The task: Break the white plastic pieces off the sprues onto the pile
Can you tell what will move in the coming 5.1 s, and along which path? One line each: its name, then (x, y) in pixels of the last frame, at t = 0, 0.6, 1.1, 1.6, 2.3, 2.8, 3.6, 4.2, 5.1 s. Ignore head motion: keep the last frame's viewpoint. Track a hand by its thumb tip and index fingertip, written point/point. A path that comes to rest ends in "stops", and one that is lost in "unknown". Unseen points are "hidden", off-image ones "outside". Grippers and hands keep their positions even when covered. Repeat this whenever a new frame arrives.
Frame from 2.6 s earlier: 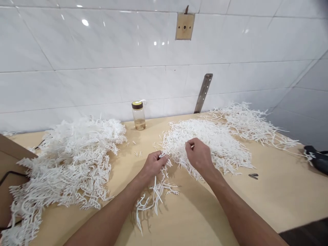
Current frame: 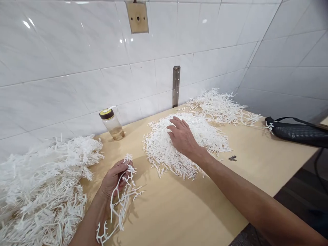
white branched plastic sprue: (123, 197) (128, 183) (129, 178) (130, 179) (129, 194) (131, 198) (135, 202) (133, 202) (141, 204)
left hand: (129, 163)/(131, 167) (130, 161)/(129, 164) (130, 161)/(129, 163) (131, 160)/(131, 163) (142, 162)/(141, 172) (146, 164)/(143, 174) (146, 164)/(143, 174) (146, 166)/(144, 176) (145, 167)/(140, 176)
right hand: (171, 132)/(166, 130) (156, 169)/(145, 168) (148, 180)/(135, 172) (161, 152)/(152, 147) (152, 162)/(147, 156) (148, 168)/(147, 169) (149, 168)/(148, 171) (149, 168)/(147, 171) (151, 169)/(153, 172)

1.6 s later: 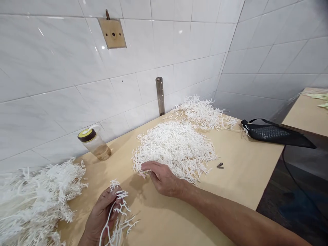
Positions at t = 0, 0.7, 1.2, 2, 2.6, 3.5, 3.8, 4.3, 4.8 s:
white branched plastic sprue: (119, 215) (119, 236) (122, 240) (127, 243) (125, 245) (135, 243) (134, 241) (127, 235) (132, 238)
left hand: (118, 191)/(119, 192) (131, 190)/(132, 201) (136, 193)/(135, 204) (137, 192)/(134, 204) (136, 195)/(135, 206) (136, 194)/(132, 207) (134, 192)/(131, 204) (127, 188)/(126, 203) (133, 190)/(127, 205)
right hand: (152, 174)/(142, 171) (143, 188)/(137, 182) (139, 195)/(138, 196) (140, 194)/(140, 198) (141, 194)/(138, 197) (143, 194)/(145, 197) (142, 192)/(144, 196) (143, 185)/(145, 185) (139, 194)/(136, 196)

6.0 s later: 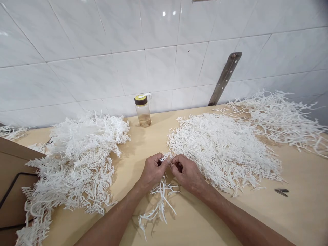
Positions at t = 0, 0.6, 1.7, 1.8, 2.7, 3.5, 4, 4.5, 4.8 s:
left hand: (170, 159)/(162, 167) (164, 153)/(157, 161) (171, 159)/(163, 166) (171, 159)/(162, 166) (175, 162)/(166, 169) (177, 166)/(168, 173) (172, 159)/(164, 159) (170, 156)/(162, 158) (171, 157)/(167, 161)
right hand: (174, 166)/(174, 168) (175, 169)/(175, 169) (174, 167)/(172, 169) (174, 167)/(173, 169) (178, 159)/(174, 156) (176, 162)/(173, 160) (175, 162)/(175, 163) stops

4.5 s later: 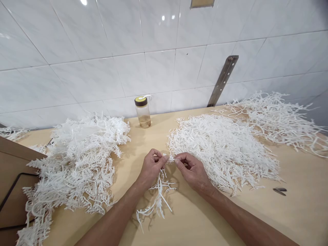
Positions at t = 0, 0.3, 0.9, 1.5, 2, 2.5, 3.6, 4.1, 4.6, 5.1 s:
white branched plastic sprue: (159, 189) (160, 189) (157, 186) (157, 187) (160, 190) (161, 189) (153, 185) (156, 190) (157, 191) (160, 192)
left hand: (170, 156)/(162, 158) (171, 156)/(167, 161) (169, 156)/(165, 161) (170, 158)/(167, 162) (171, 159)/(166, 165) (171, 159)/(165, 164) (167, 157)/(162, 162) (172, 160)/(165, 166) (173, 161)/(165, 167) (174, 161)/(167, 167)

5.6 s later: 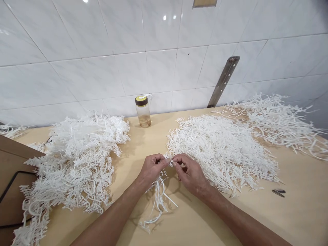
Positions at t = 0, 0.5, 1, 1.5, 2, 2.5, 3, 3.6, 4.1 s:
white branched plastic sprue: (159, 191) (159, 190) (159, 192) (159, 194) (162, 195) (165, 200) (164, 197) stops
left hand: (173, 159)/(166, 167) (172, 159)/(166, 166) (172, 159)/(166, 166) (173, 160)/(166, 167) (171, 160)/(167, 166) (173, 162)/(168, 169) (175, 161)/(170, 169) (176, 162)/(170, 170) (178, 165)/(172, 172)
right hand: (175, 163)/(173, 165) (174, 163)/(172, 162) (174, 163)/(173, 165) (173, 166)/(173, 167) (176, 166)/(176, 167) (184, 159)/(185, 162) (180, 163)/(175, 161) (180, 164)/(175, 164) (179, 168)/(177, 169)

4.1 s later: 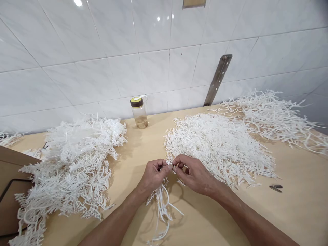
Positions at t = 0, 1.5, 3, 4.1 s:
left hand: (174, 166)/(169, 173) (175, 165)/(169, 174) (174, 166)/(172, 175) (176, 172)/(171, 179)
right hand: (175, 168)/(174, 169) (180, 163)/(177, 164) (190, 152)/(189, 153) (177, 167)/(174, 169)

